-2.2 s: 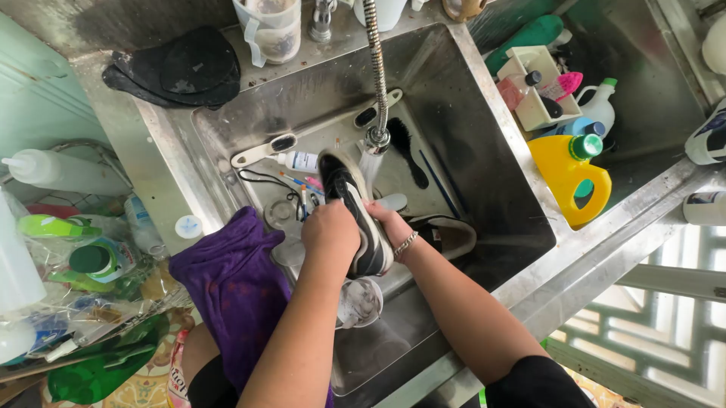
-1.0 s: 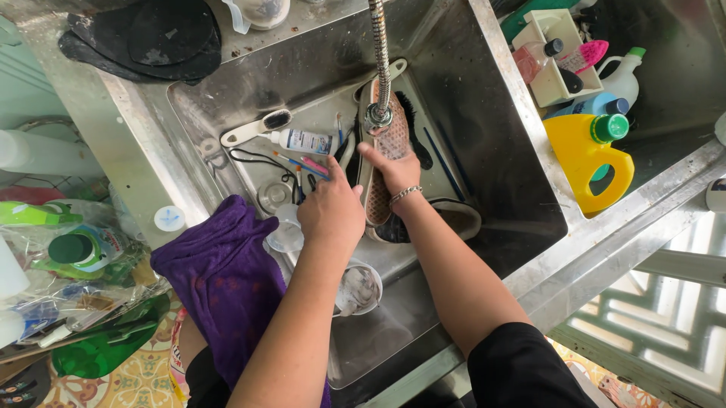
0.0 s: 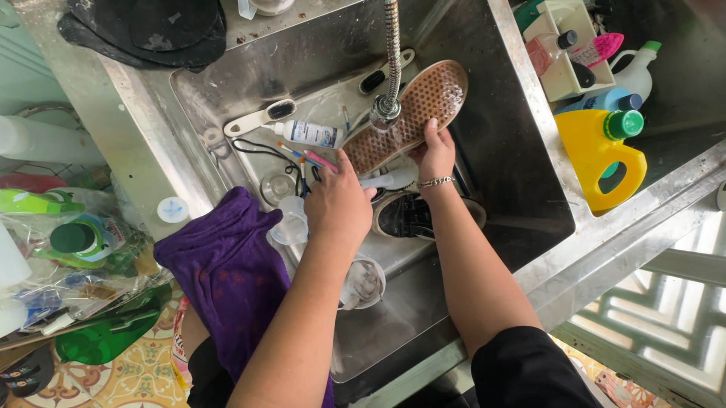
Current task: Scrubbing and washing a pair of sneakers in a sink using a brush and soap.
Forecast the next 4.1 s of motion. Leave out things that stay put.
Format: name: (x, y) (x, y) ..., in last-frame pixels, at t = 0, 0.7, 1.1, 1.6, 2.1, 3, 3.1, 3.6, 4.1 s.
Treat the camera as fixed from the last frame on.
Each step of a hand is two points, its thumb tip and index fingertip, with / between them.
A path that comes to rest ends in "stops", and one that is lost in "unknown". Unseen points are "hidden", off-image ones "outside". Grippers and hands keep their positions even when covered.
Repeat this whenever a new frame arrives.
black sneaker with white stripe and brown waffle sole: (405, 119) (364, 158) (344, 159) (335, 154) (312, 113) (317, 124) (318, 127) (345, 171) outside
white scrub brush with dark bristles: (383, 180) (383, 180) (383, 180) (383, 180) (361, 181) (385, 227) (379, 266) (406, 278) (447, 295)
left hand: (373, 193)/(335, 148) (372, 189)/(339, 176) (353, 188)/(325, 178) (348, 178)/(313, 165) (331, 147)/(280, 117) (328, 150)/(290, 122) (330, 152)/(292, 126) (353, 200)/(309, 168) outside
right hand: (434, 120)/(420, 121) (400, 141)/(385, 151) (400, 7)/outside unknown

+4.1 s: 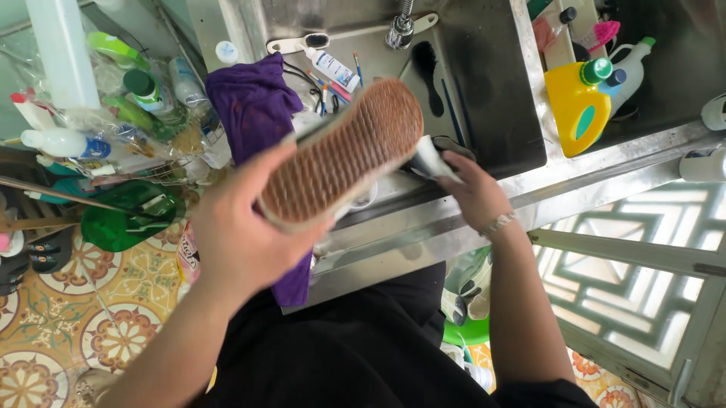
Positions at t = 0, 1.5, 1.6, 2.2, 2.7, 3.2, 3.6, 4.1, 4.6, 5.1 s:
black sneaker with white stripe and brown waffle sole: (340, 153) (377, 233) (380, 229) (375, 226) (378, 226) (376, 228) (378, 227) (376, 229) (380, 225) (376, 223)
white scrub brush with dark bristles: (434, 162) (440, 210) (431, 228) (461, 195) (486, 192) (454, 211) (474, 188) (425, 225) (478, 190) (441, 222)
left hand: (331, 214)/(292, 144) (365, 268)/(348, 245) (362, 269)/(347, 251) (351, 270)/(335, 235) (349, 272)/(335, 239) (348, 271)/(333, 242) (349, 268)/(337, 247) (349, 268)/(337, 242) (349, 263)/(335, 239) (351, 262)/(332, 238)
right hand: (439, 185)/(446, 162) (430, 208)/(430, 199) (422, 216)/(423, 207) (429, 201)/(430, 190) (437, 200)/(438, 190) (422, 207)/(425, 202) (432, 198)/(432, 192) (414, 214)/(406, 204) (440, 201)/(440, 191) (429, 217)/(426, 211)

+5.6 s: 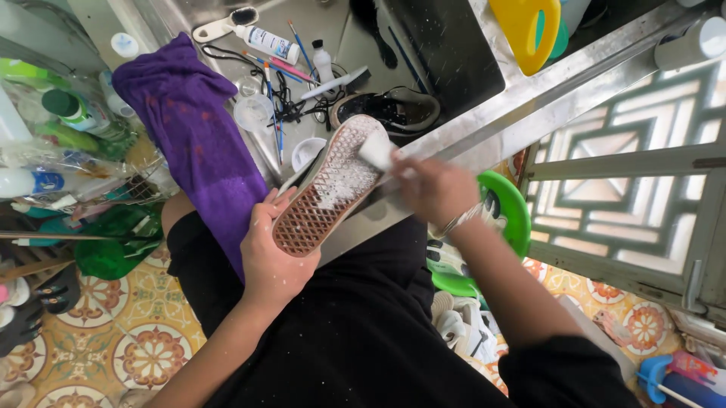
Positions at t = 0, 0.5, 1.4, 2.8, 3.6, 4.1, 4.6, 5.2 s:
black sneaker with white stripe and brown waffle sole: (330, 187) (337, 181) (333, 180) (331, 179) (335, 180) (340, 180) (339, 177) (342, 173)
white scrub brush with dark bristles: (383, 156) (385, 162) (349, 199) (348, 191) (317, 217) (342, 194) (361, 199) (359, 210)
left hand: (320, 232)/(286, 213) (328, 230)/(295, 206) (331, 231)/(294, 202) (327, 231)/(293, 198) (326, 231)/(296, 202) (332, 230)/(297, 199) stops
right hand: (393, 178)/(395, 172) (387, 189)/(387, 181) (369, 212)/(358, 203) (360, 216)/(357, 204) (347, 215)/(336, 205) (359, 211)/(353, 199) (377, 221)/(370, 206) (388, 221)/(382, 210)

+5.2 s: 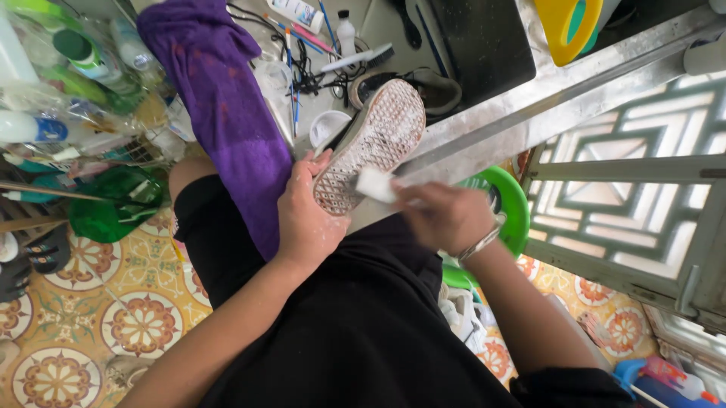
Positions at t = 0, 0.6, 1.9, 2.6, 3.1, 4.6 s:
black sneaker with white stripe and brown waffle sole: (369, 147) (368, 146) (369, 150) (366, 146) (360, 111) (268, 142)
white scrub brush with dark bristles: (382, 187) (388, 177) (423, 143) (483, 92) (436, 65) hidden
left hand: (355, 199)/(322, 166) (353, 200)/(323, 169) (353, 202)/(324, 172) (359, 201)/(321, 168) (338, 179)/(287, 107) (226, 123)/(251, 93)
right hand: (411, 200)/(406, 188) (418, 189)/(413, 174) (429, 174)/(430, 166) (471, 119)/(474, 118) (407, 103)/(406, 87) (344, 130)/(342, 123)

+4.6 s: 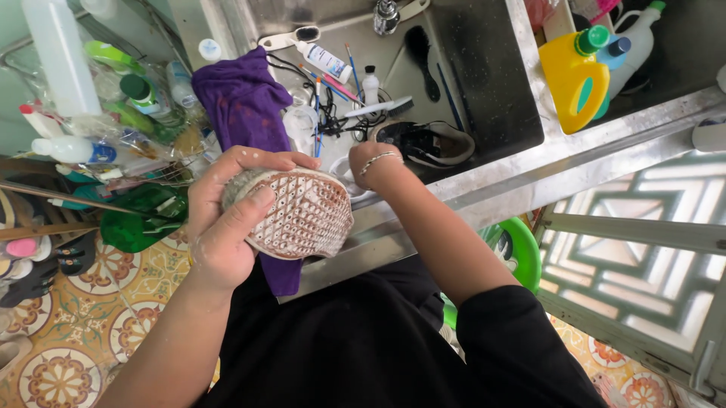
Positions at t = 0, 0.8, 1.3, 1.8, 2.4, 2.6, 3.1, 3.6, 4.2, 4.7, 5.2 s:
black sneaker with white stripe and brown waffle sole: (295, 212) (303, 208) (336, 193) (342, 201) (352, 198) (345, 203) (346, 206) (345, 193) stops
white scrub brush with dark bristles: hidden (363, 167) (374, 156) (351, 169) (372, 148) (352, 167) (355, 161) (368, 151) (350, 177) (365, 159) (377, 155)
left hand: (263, 196)/(286, 169) (281, 179)/(301, 157) (282, 107)/(339, 119) (312, 114)/(345, 124) (322, 121)/(357, 133) (325, 118)/(353, 133) (313, 117)/(347, 131) (303, 120)/(336, 130) (303, 127)/(332, 131) (297, 123)/(332, 127) (288, 127)/(324, 128)
right hand: (361, 174)/(361, 166) (382, 169)/(381, 164) (396, 181)/(395, 153) (377, 187)/(376, 156) (391, 179)/(391, 157) (385, 187)/(388, 162) (384, 187)/(384, 153) (380, 189)/(380, 152) (380, 198)/(377, 166) (385, 192)/(380, 158) (383, 196)/(380, 164)

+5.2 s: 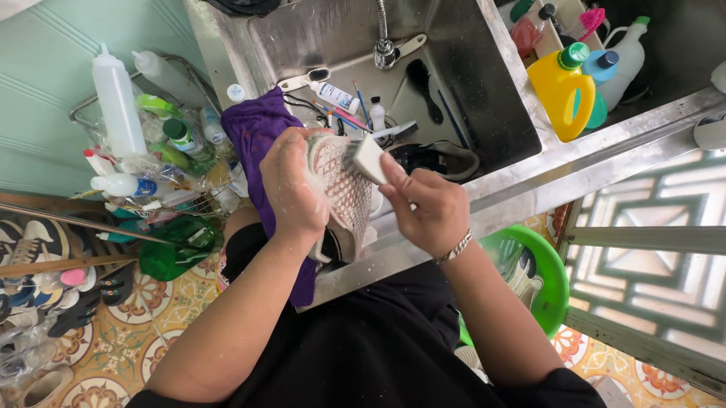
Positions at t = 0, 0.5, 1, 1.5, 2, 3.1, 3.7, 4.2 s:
black sneaker with white stripe and brown waffle sole: (340, 195) (326, 192) (314, 188) (307, 197) (302, 200) (304, 221) (296, 223) (304, 269)
white scrub brush with dark bristles: (370, 161) (359, 187) (332, 208) (344, 198) (353, 224) (362, 222) (342, 213) (366, 194)
left hand: (291, 140)/(322, 141) (270, 144)/(306, 141) (253, 149)/(289, 139) (240, 164)/(276, 150) (232, 179)/(269, 157) (234, 205)/(264, 180) (221, 213)/(262, 197) (287, 334)/(262, 314)
right hand: (378, 198)/(372, 168) (368, 212)/(361, 183) (354, 222)/(348, 193) (359, 225)/(354, 196) (363, 238)/(358, 213) (369, 237)/(365, 210) (356, 234)/(354, 208) (385, 199)/(378, 195)

